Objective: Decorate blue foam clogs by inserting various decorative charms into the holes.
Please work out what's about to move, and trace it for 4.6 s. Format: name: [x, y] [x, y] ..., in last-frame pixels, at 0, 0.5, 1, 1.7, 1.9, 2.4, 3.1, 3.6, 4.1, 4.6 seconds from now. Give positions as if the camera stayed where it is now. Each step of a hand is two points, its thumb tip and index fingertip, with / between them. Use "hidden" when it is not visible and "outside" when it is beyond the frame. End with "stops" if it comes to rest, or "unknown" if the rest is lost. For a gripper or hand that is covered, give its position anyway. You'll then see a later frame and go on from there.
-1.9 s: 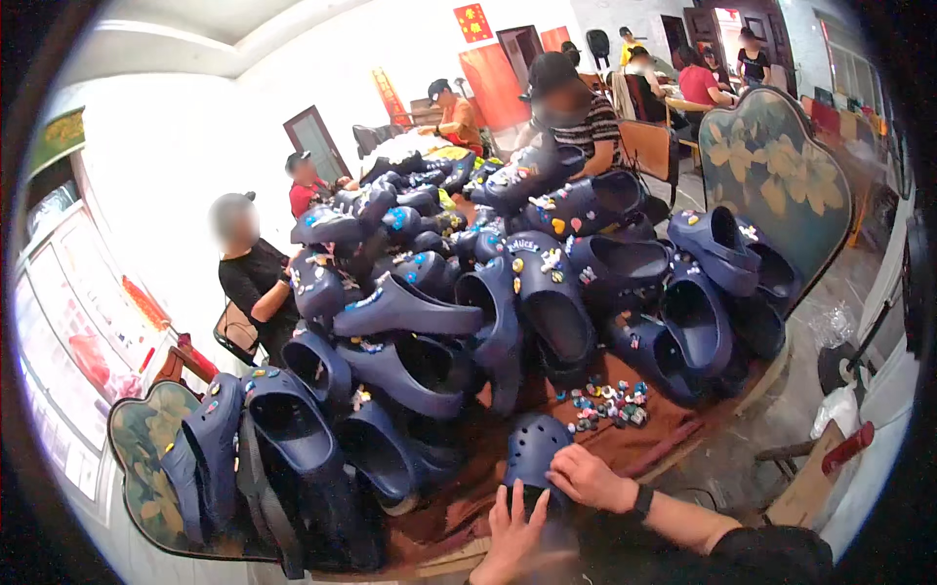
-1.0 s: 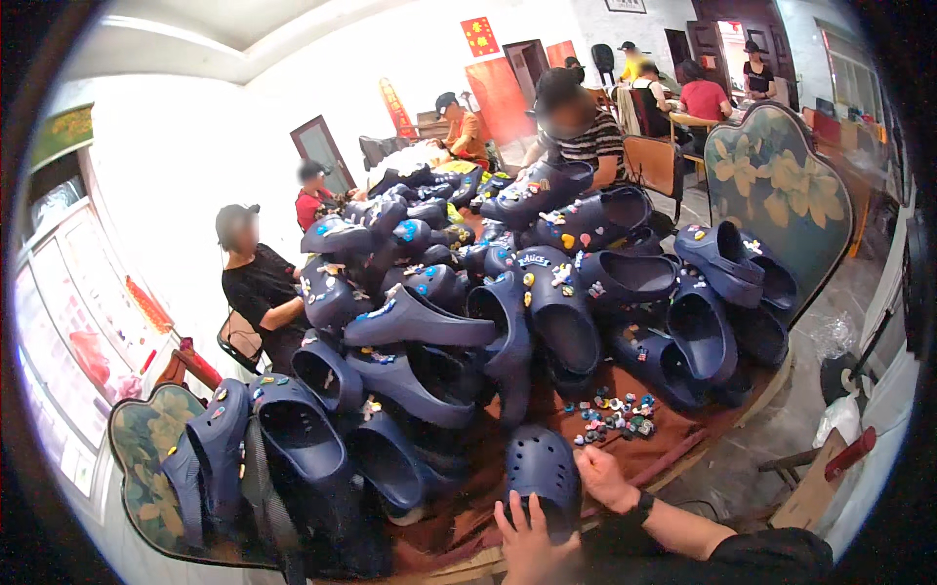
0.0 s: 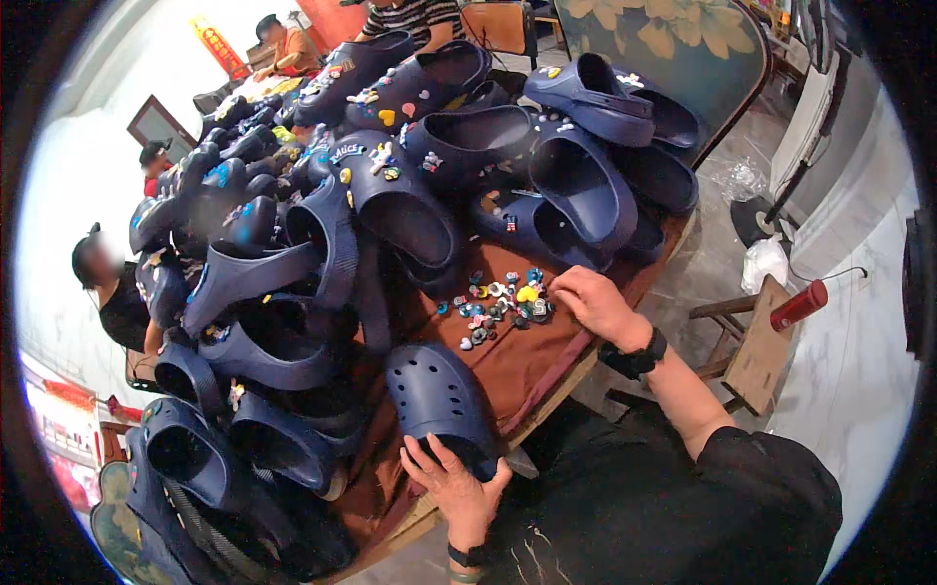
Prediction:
navy blue foam clog: [439, 409] [458, 416] [444, 412] [448, 409] [452, 405] [454, 409] [449, 420] [454, 410] [446, 413] [459, 428]
yellow heart charm: [527, 294] [500, 342] [468, 397] [467, 404] [472, 409] [477, 417] [468, 426] stops
left hand: [498, 465]/[428, 435] [523, 463]/[452, 440] [511, 459]/[420, 442] [514, 461]/[424, 436] [515, 464]/[427, 432] [517, 470]/[443, 436] [506, 476]/[436, 431] [502, 479]/[434, 435] [485, 485]/[420, 438] [502, 485]/[461, 467]
right hand: [562, 293]/[558, 289] [550, 297]/[541, 289] [478, 401]/[466, 391] [481, 406]/[468, 399] [491, 410]/[475, 406] [493, 424]/[484, 418] [471, 430]/[430, 379] [503, 431]/[471, 423] [506, 410]/[478, 396] [556, 324]/[547, 313]

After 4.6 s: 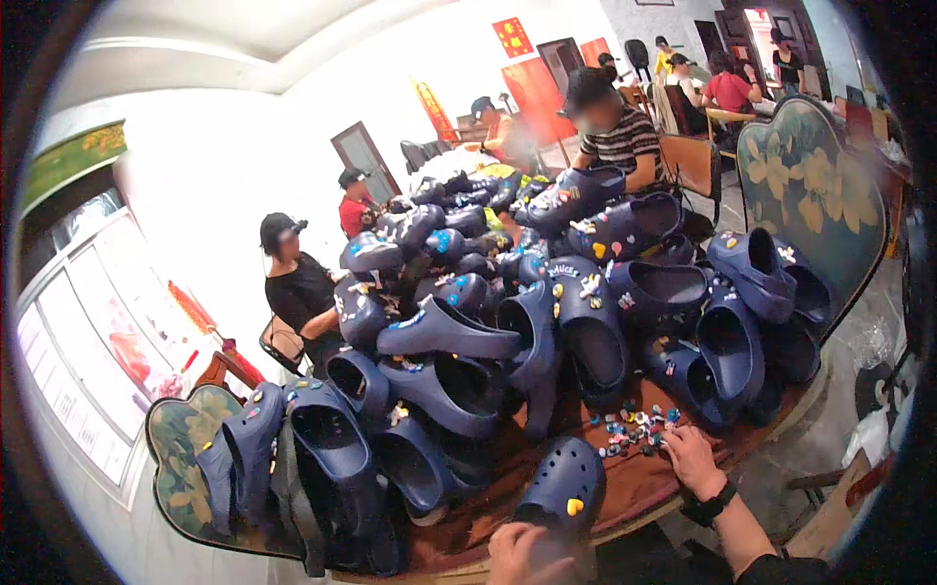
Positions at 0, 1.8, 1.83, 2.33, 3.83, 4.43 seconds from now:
yellow and white cartoon charm: hidden hidden hidden hidden [633, 438] [589, 469]
left hand: [565, 558]/[544, 530] [576, 555]/[532, 501] [574, 555]/[530, 501] [571, 562]/[528, 505] [572, 555]/[531, 501] [576, 561]/[545, 513]
right hand: [667, 449]/[664, 437] [598, 487]/[594, 480] [602, 481]/[597, 473] [591, 494]/[584, 482] [637, 435]/[631, 426] [590, 467]/[597, 455]

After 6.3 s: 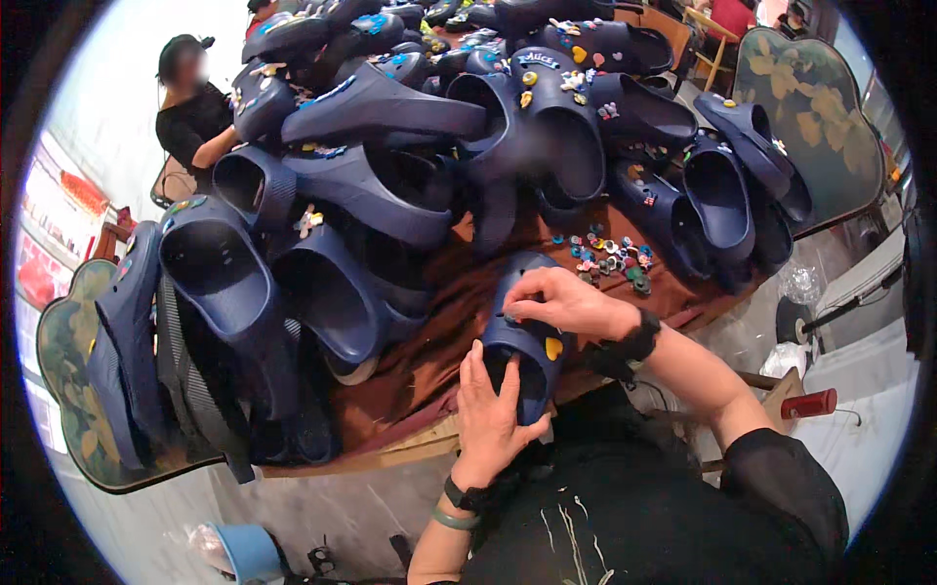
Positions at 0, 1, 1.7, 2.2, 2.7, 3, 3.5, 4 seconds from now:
navy blue foam clog: [524, 338] [522, 357] [521, 339] [522, 335] [519, 339] [520, 339] [519, 334] [520, 350]
pink and blue character charm: [511, 316] [501, 337] [497, 315] stops
white flower-shaped charm: hidden hidden [580, 295] [580, 282] [571, 268] [548, 269] [506, 286] hidden
left hand: [539, 417]/[511, 358] [540, 421]/[511, 366] [536, 419]/[507, 367] [536, 418]/[508, 367] [535, 421]/[508, 368] [536, 422]/[508, 370] [536, 418]/[508, 365] [539, 429]/[515, 377]
right hand: [514, 314]/[514, 310] [508, 344]/[510, 339] [593, 298]/[578, 286] [589, 287]/[585, 275] [580, 274]/[573, 261] [553, 273]/[546, 264] [502, 285]/[505, 272] [535, 322]/[526, 313]

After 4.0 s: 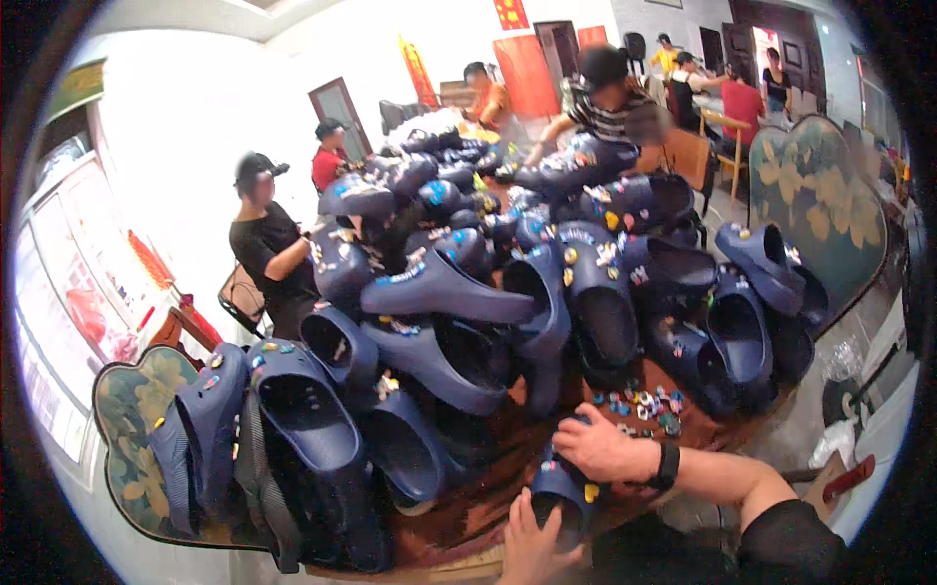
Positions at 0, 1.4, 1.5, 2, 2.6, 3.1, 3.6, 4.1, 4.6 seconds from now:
navy blue foam clog: [565, 484] [562, 480] [564, 475] [563, 472] [566, 471] [561, 479] [563, 463] [554, 480] [559, 467]
small pink and blue lollipop charm: hidden hidden hidden hidden [600, 389] [574, 437] [574, 432] [574, 426] [574, 421]
left hand: [578, 549]/[559, 507] [578, 543]/[555, 502] [575, 542]/[551, 502] [571, 543]/[550, 499] [574, 541]/[552, 501] [565, 546]/[545, 503] [557, 540]/[542, 496] [554, 547]/[542, 504] [569, 538]/[549, 495]
right hand: [579, 461]/[572, 454] [566, 442]/[561, 439] [586, 425]/[583, 417] [611, 420]/[603, 410] [614, 401]/[600, 391] [566, 444]/[570, 432] [560, 442]/[554, 435] [550, 444]/[551, 438] [577, 424]/[582, 427]

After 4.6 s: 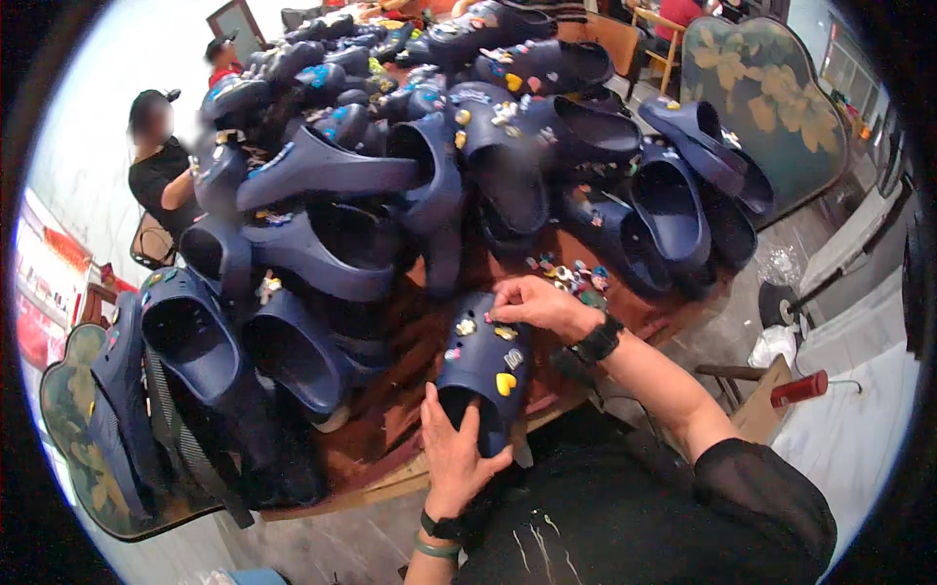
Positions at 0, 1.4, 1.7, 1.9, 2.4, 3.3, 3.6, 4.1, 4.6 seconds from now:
navy blue foam clog: [482, 370] [481, 373] [489, 382] [486, 378] [492, 385] stops
small round white and dark charm: hidden [549, 315] [538, 325] [537, 322] [499, 332] hidden hidden hidden hidden
right hand: [495, 320]/[502, 323] [573, 305]/[573, 298] [549, 328]/[539, 317] [552, 321]/[542, 314] [499, 318]/[487, 307] [503, 334]/[488, 330] [498, 334]/[481, 325] [511, 337]/[498, 329] [492, 347]/[487, 337]

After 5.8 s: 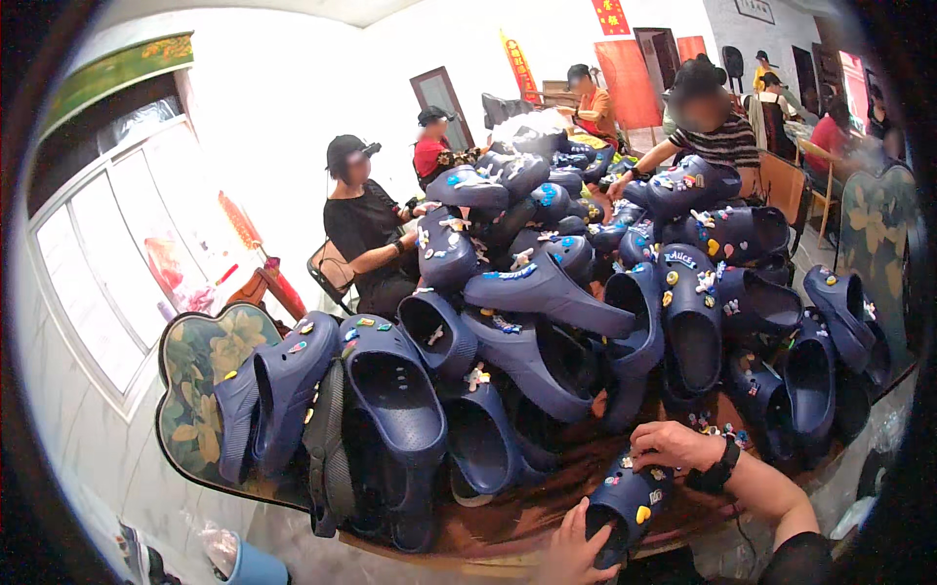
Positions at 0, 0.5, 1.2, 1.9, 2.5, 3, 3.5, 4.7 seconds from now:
small round white and dark charm: [657, 474] [647, 471] hidden hidden [680, 462] hidden hidden hidden
right hand: [638, 469]/[636, 461] [641, 471]/[642, 457] [647, 463]/[642, 454] [638, 455]/[642, 453] [642, 464]/[640, 455] [634, 464]/[632, 447] [635, 464]/[638, 461] [628, 458]/[624, 443]

